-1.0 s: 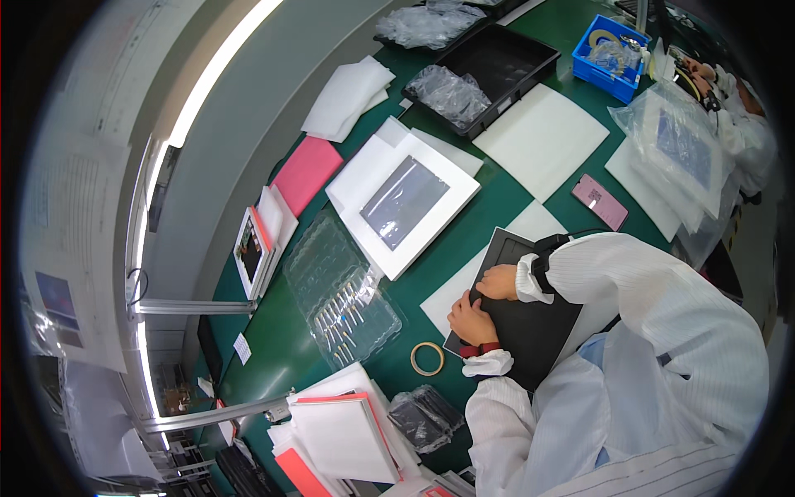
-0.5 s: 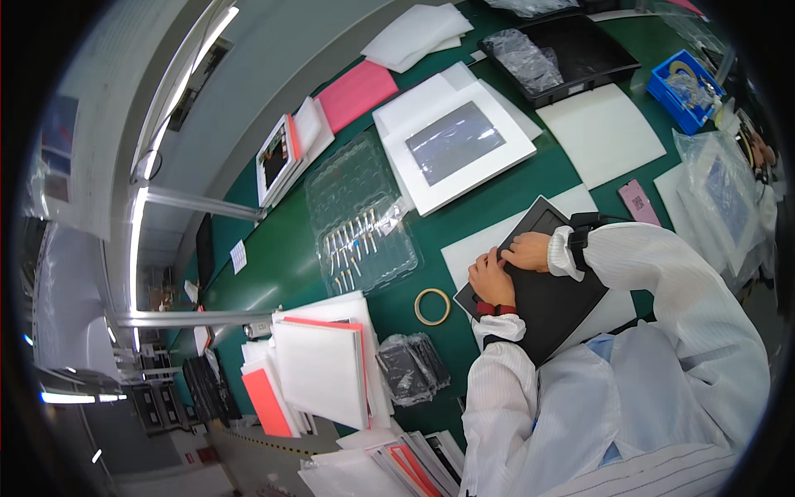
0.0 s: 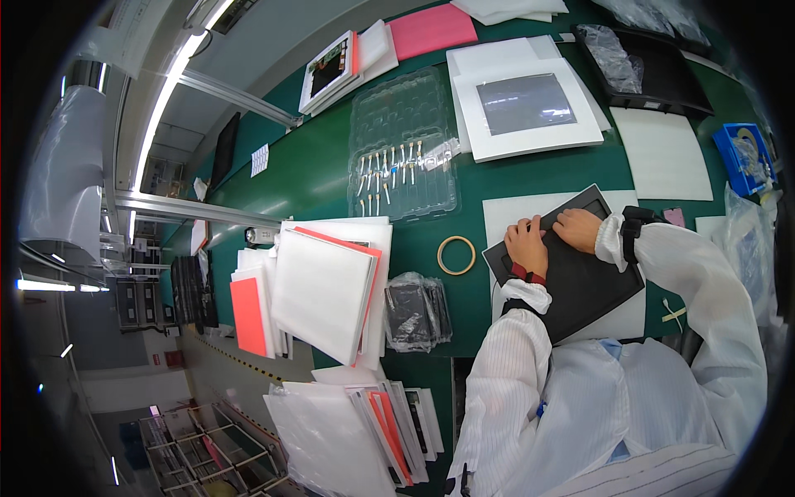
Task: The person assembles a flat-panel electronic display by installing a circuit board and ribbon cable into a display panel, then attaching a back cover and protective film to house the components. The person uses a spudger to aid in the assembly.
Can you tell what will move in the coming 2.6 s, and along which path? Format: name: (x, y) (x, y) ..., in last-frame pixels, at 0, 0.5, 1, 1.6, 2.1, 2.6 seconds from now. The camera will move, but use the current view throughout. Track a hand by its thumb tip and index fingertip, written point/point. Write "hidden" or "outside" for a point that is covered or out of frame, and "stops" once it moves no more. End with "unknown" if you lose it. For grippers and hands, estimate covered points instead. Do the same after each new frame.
small black cover plate: (555, 247) (555, 247) (555, 247) (562, 247) (632, 294) (638, 279)
short white cable with tape strip: (673, 314) (673, 314) (673, 314) (673, 314) (663, 312) (654, 309)
left hand: (539, 229)/(536, 216) (541, 233)/(540, 221) (541, 230)/(538, 217) (541, 231)/(537, 217) (618, 299)/(616, 290) (632, 291)/(626, 277)
right hand: (570, 236)/(564, 229) (574, 241)/(571, 233) (574, 238)/(569, 229) (592, 249)/(587, 237) (673, 275)/(672, 274) (655, 306)/(658, 305)

